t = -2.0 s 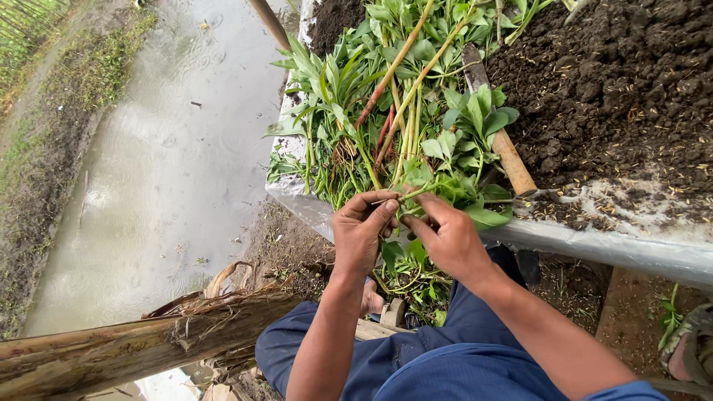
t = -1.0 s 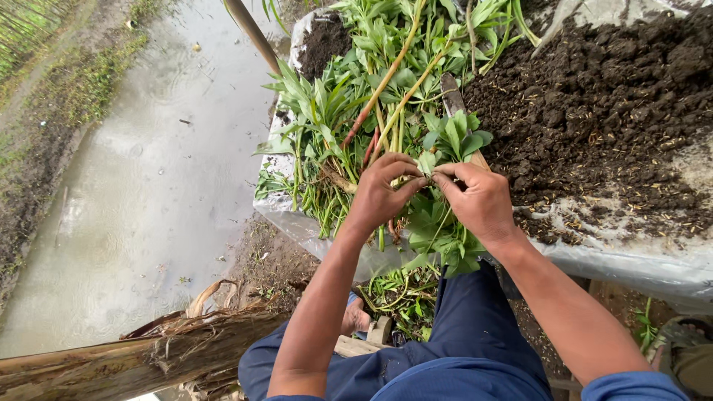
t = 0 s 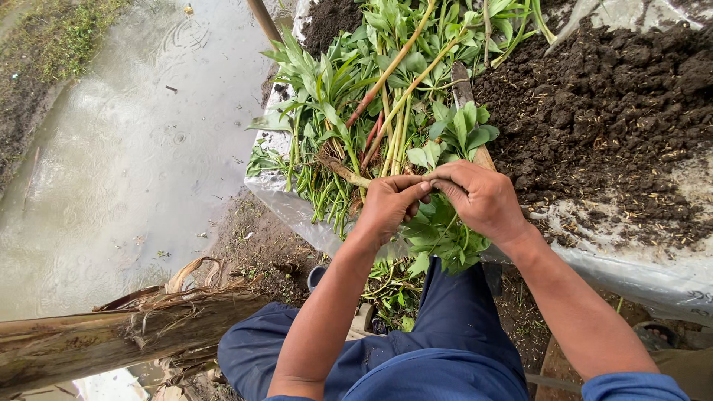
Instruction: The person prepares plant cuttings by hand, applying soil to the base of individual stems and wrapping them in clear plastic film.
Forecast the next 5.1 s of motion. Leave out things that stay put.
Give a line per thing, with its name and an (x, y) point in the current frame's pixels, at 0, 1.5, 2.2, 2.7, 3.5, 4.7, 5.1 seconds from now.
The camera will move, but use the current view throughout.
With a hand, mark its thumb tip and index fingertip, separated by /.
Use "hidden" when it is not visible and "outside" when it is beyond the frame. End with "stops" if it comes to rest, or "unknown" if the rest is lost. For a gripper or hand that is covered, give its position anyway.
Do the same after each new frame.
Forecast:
right hand: (433, 175)/(427, 178) (431, 188)/(433, 190) (434, 177)/(443, 177) (439, 171)/(444, 175) (437, 176)/(436, 166) (456, 164)/(454, 158) (447, 186)/(444, 175)

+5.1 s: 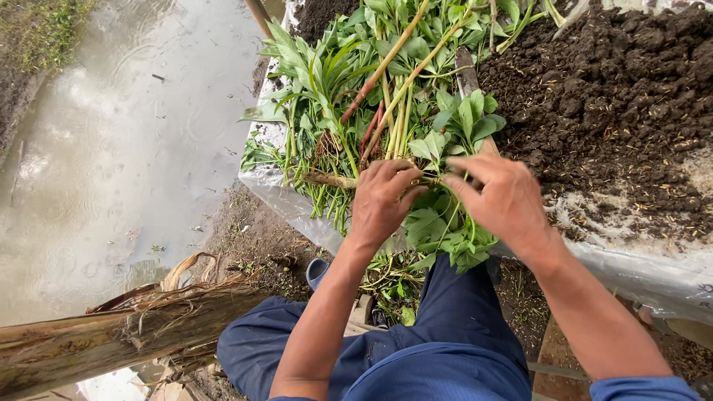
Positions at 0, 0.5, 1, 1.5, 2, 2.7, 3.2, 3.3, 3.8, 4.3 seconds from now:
thick-stemmed cutting with lobed leaves: (423, 179) (374, 148) (251, 225) (268, 277) (283, 285) (284, 287) (283, 290) (284, 290) (291, 291) (292, 289)
left hand: (423, 186)/(419, 172) (365, 160)/(368, 151) (255, 236)/(264, 227) (270, 287)/(280, 279) (284, 297)/(295, 285) (287, 295)/(295, 282) (285, 298)/(293, 286) (286, 297)/(295, 285) (299, 294)/(300, 285) (300, 294)/(302, 283)
right hand: (451, 180)/(448, 168) (487, 235)/(482, 223) (446, 283)/(442, 271) (412, 238)/(409, 231) (366, 212)/(365, 202) (342, 149)/(344, 151) (362, 175)/(361, 171) (381, 186)/(380, 180) (427, 198)/(425, 192) (406, 225)/(404, 219)

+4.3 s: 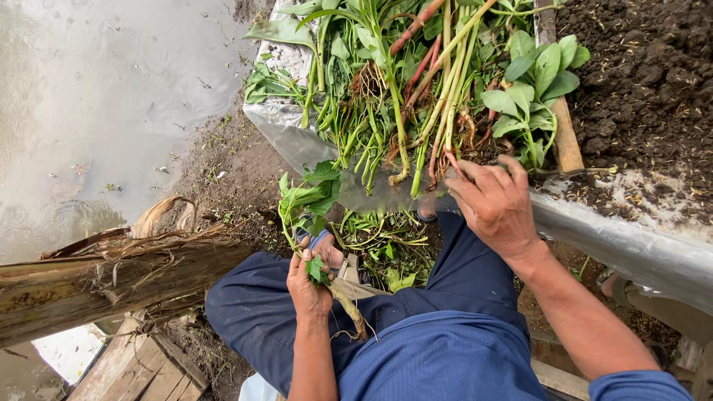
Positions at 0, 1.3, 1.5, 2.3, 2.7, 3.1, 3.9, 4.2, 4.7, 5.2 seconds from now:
thick-stemmed cutting with lobed leaves: (296, 245) (297, 248) (297, 249) (302, 247) (301, 251) (305, 253) (273, 232) (262, 214) (287, 166) (287, 159)
short sprig with broad oval leaves: (535, 87) (553, 83) (556, 79) (552, 88) (546, 92) stops
left hand: (306, 251)/(306, 239) (308, 253)/(306, 241) (308, 253)/(307, 242) (314, 254)/(316, 250) (312, 258)/(311, 244) (314, 260)/(313, 244) (289, 246)/(285, 225) (282, 229)/(272, 205) (300, 191)/(302, 162) (301, 179)/(305, 142)
right hand: (449, 187)/(449, 180) (513, 139)/(522, 140) (505, 139)/(514, 105) (475, 155)/(479, 148) (442, 172)/(447, 165) (457, 179)/(462, 176) (480, 164)/(483, 154) (449, 211)/(448, 202) (367, 276)/(351, 273) (362, 289)/(357, 293)

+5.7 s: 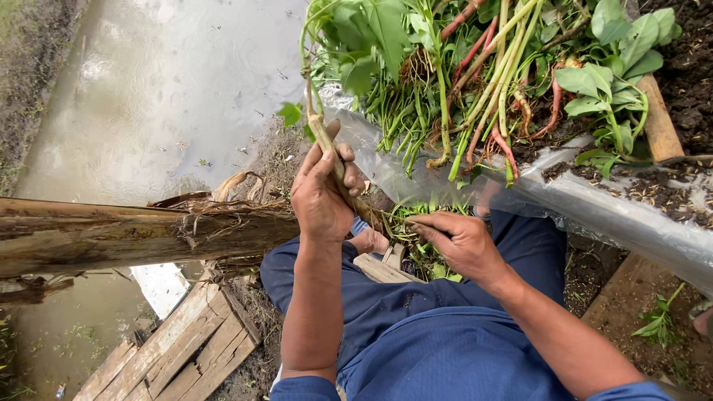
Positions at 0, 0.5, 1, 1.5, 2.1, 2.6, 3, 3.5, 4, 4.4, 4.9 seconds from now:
thick-stemmed cutting with lobed leaves: (313, 111) (268, 115) (277, 151) (295, 164) (303, 182) (310, 184) (314, 182) (315, 180) (316, 190) (318, 187) (310, 188)
left hand: (330, 154)/(334, 123) (285, 160)/(292, 126) (296, 192)/(302, 165) (311, 210)/(315, 185) (315, 216)/(319, 193) (322, 220)/(327, 196) (327, 220)/(331, 197) (328, 220)/(332, 197) (329, 222)/(331, 201) (329, 220)/(332, 200) (322, 219)/(326, 198)
right hand: (419, 225)/(407, 218) (463, 213)/(454, 207) (600, 79)/(601, 70) outside outside (525, 88)/(520, 79) outside outside outside (519, 135)/(506, 105) (466, 137)/(468, 116)

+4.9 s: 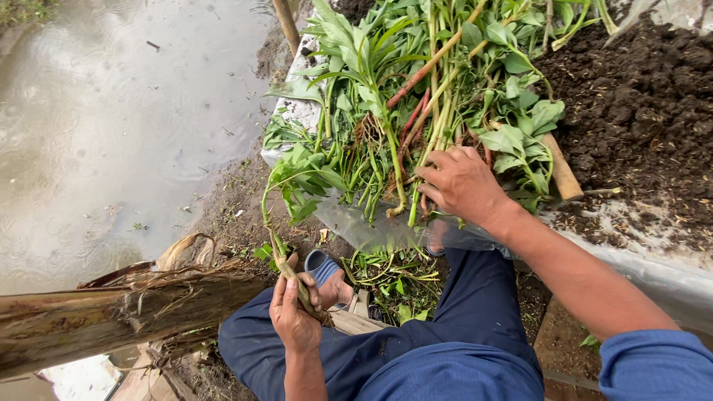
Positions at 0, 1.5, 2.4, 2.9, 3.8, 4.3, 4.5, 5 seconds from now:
thick-stemmed cutting with lobed leaves: (276, 247) (251, 257) (323, 194) (291, 190) (271, 197) (262, 218) (259, 220) (277, 225)
left hand: (292, 279)/(292, 256) (276, 292)/(271, 267) (344, 229)/(351, 212) (322, 240)/(330, 222) (291, 250)/(304, 232) (280, 266)/(290, 246) (277, 268)/(287, 247) (291, 271)/(303, 252)
right hand: (420, 188)/(419, 170) (375, 144)/(370, 143) (381, 271)/(380, 252) (380, 269)/(379, 263) (477, 232)/(472, 218) (553, 127)/(556, 107) (589, 99)/(594, 96) (545, 118)/(553, 86)

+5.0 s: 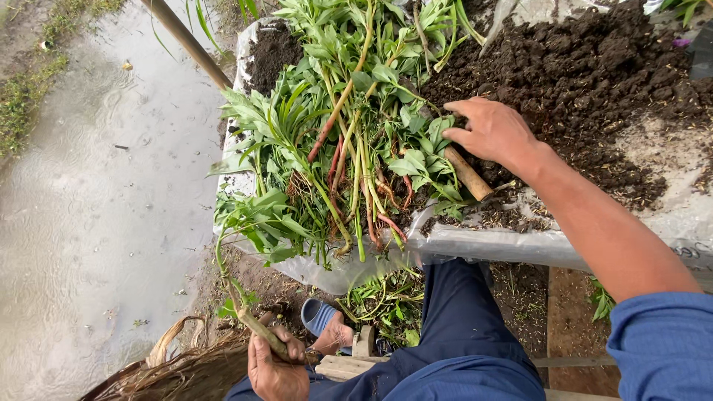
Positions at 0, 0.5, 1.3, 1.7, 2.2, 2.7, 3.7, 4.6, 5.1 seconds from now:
thick-stemmed cutting with lobed leaves: (235, 299) (230, 308) (235, 309) (233, 316) (234, 314) (253, 313) (317, 290) (273, 314) (268, 309)
short sprig with broad oval leaves: (426, 154) (426, 154) (427, 157) (430, 152) (414, 162) (417, 167) stops
left hand: (258, 339)/(269, 316) (254, 346)/(265, 322) (259, 347)/(269, 326) (257, 353)/(267, 331) (259, 352)/(269, 331) (270, 345)/(282, 327) (335, 344)/(336, 329) (283, 342)/(286, 320) (277, 343)/(283, 316)
right hand: (445, 134)/(445, 104) (446, 128)/(447, 124) (435, 204)/(427, 191) (432, 183)/(437, 183) (422, 192)/(416, 186) (418, 210)/(421, 211) (342, 295)/(339, 291) (434, 221)/(435, 220) (476, 175)/(476, 173)

